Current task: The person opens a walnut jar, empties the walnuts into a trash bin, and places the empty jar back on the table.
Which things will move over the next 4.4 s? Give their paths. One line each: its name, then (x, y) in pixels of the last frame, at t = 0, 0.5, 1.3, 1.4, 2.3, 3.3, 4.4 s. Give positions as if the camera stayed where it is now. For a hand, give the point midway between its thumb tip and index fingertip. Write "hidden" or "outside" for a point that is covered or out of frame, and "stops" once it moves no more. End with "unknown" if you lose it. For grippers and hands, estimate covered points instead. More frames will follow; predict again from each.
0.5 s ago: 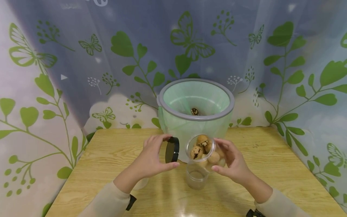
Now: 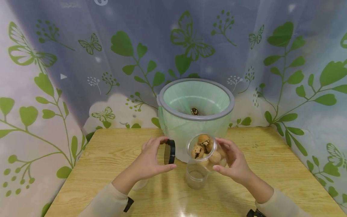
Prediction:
black jar lid: (170, 152) (169, 154) (167, 161) (167, 162) (170, 170) (171, 175) (169, 176)
left hand: (173, 148) (172, 150) (171, 158) (171, 159) (173, 164) (173, 170) (168, 173)

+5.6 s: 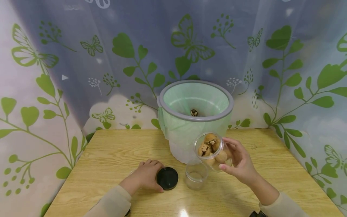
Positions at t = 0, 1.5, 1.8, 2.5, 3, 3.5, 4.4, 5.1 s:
clear plastic jar: (213, 152) (215, 151) (216, 150) (220, 149) (224, 148) (225, 147) (228, 146) (234, 142)
bunch of walnuts: (213, 150) (215, 149) (216, 148) (220, 147) (223, 146) (224, 145) (228, 144) (233, 141)
left hand: (165, 176) (165, 165) (166, 158) (165, 139) (168, 128) (169, 117) (176, 105) (177, 105)
right hand: (218, 149) (221, 148) (222, 147) (225, 146) (228, 146) (230, 145) (233, 143) (238, 140)

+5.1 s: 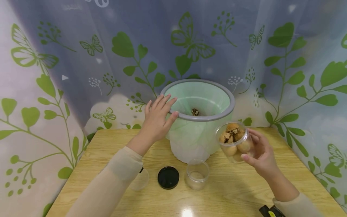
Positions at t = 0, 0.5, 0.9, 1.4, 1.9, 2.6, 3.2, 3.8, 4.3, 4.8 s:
clear plastic jar: (235, 142) (244, 129) (249, 117) (251, 105) (251, 100) (249, 95) (245, 93) (244, 93) (243, 86) (241, 88)
bunch of walnuts: (235, 140) (243, 127) (249, 116) (251, 105) (251, 100) (248, 95) (243, 94) (242, 93) (242, 89) (239, 89)
right hand: (239, 139) (247, 127) (253, 115) (255, 105) (254, 100) (249, 95) (243, 93) (241, 93) (241, 90) (238, 90)

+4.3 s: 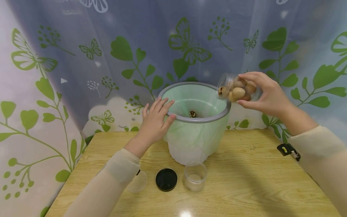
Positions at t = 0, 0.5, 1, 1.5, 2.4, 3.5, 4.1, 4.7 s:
clear plastic jar: (239, 89) (237, 90) (235, 93) (234, 93) (233, 91) (232, 93) (229, 93) (228, 93)
bunch of walnuts: (237, 91) (234, 91) (232, 95) (229, 96) (228, 95) (229, 97) (225, 97) (224, 98)
right hand: (236, 92) (233, 92) (232, 96) (231, 96) (230, 94) (228, 96) stops

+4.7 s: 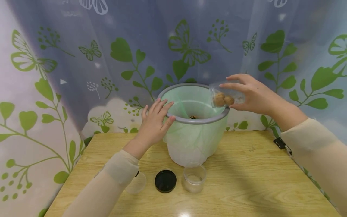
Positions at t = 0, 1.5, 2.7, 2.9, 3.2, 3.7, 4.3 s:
clear plastic jar: (227, 95) (225, 95) (225, 96) (225, 96) (226, 96) (229, 96) (235, 98)

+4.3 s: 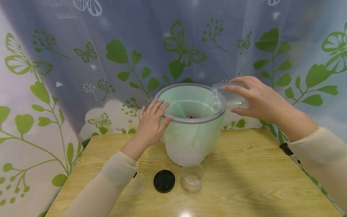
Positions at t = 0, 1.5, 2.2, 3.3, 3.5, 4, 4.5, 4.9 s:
clear plastic jar: (230, 96) (244, 109) (247, 118) (243, 129) (243, 131) (241, 138) (239, 143) (237, 147)
right hand: (223, 102) (243, 112) (247, 120) (244, 129) (243, 131) (242, 135) (238, 140) (236, 143)

